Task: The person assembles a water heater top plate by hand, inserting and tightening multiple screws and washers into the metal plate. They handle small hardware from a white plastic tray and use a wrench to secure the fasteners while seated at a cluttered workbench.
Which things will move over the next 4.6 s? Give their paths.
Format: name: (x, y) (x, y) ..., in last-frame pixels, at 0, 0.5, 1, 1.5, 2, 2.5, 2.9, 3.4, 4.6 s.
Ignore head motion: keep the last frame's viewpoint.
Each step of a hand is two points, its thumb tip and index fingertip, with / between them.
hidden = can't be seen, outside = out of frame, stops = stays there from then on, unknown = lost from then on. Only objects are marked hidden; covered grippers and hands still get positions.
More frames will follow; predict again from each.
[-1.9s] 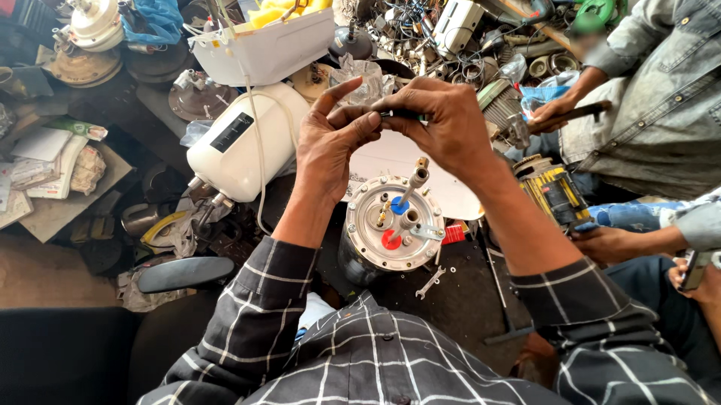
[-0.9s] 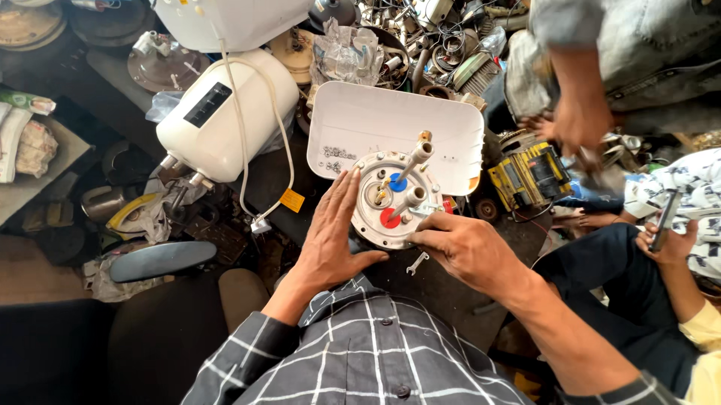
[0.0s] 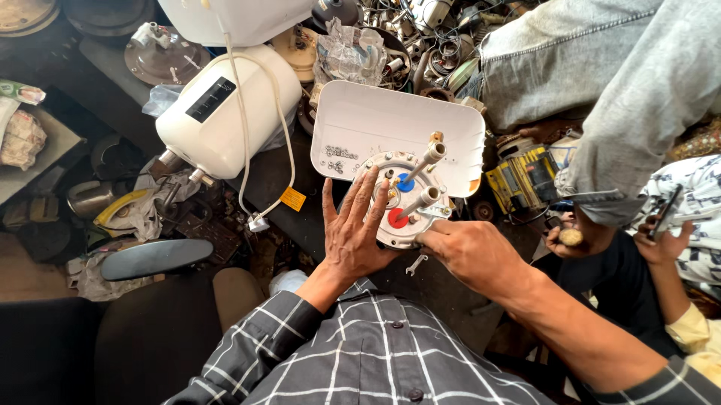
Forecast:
right hand: (428, 247)/(419, 237) (409, 246)/(432, 243) (412, 244)/(423, 232) (412, 249)/(425, 229) stops

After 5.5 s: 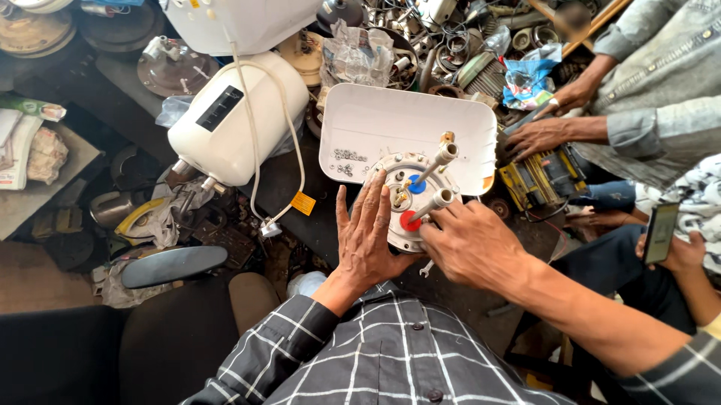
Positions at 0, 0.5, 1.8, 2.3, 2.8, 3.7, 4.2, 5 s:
water heater tank with round metal top plate: (413, 202) (410, 197) (413, 193) (410, 200) (404, 214) stops
left hand: (428, 251)/(387, 185) (429, 249)/(395, 179) (424, 242)/(434, 170) (417, 249)/(388, 167) (366, 214)/(340, 182) (366, 216)/(341, 182) (360, 214)/(341, 184) (360, 214)/(341, 182)
right hand: (428, 245)/(438, 233) (433, 247)/(431, 223) (431, 235)/(437, 221) (438, 221)/(445, 205) (374, 155)/(366, 149) (341, 147)/(334, 141) (339, 148)/(334, 144) (353, 153)/(348, 151)

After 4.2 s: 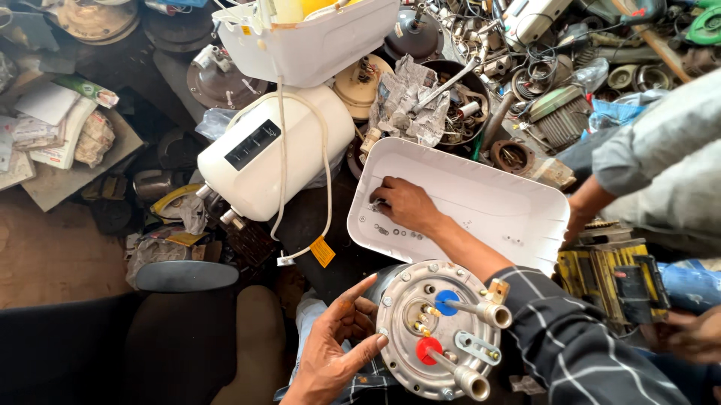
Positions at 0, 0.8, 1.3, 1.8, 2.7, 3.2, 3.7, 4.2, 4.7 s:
small metal screw with washer: hidden hidden hidden hidden (407, 203) (419, 206) (428, 209) (442, 219) (441, 213)
left hand: (385, 340)/(371, 280) (385, 340)/(371, 279) (384, 341)/(372, 279) (357, 298)/(349, 258) (404, 203)/(394, 175) (406, 204)/(399, 182) (415, 207)/(411, 189) (427, 208)/(431, 188) (429, 205)/(426, 180)
right hand: (379, 207)/(375, 201) (394, 214)/(389, 210) (398, 215)/(397, 210) (400, 224)/(395, 217) (417, 207)/(413, 200) (427, 215)/(425, 200) (434, 221)/(431, 199) (451, 234)/(446, 213) (452, 225)/(449, 210)

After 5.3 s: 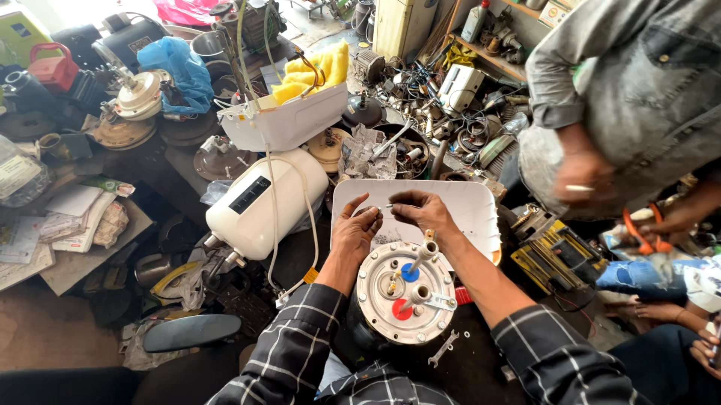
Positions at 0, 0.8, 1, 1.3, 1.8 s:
small metal screw with washer: (385, 207) (383, 210) (380, 211) (389, 214) (439, 288)
left hand: (372, 209)/(367, 196) (379, 209)/(367, 189) (378, 211)/(365, 187) (375, 216)/(369, 194) (369, 329)/(335, 249)
right hand: (397, 208)/(393, 201) (385, 218)/(383, 205) (384, 218)/(383, 207) (392, 218)/(393, 211) (458, 295)/(451, 283)

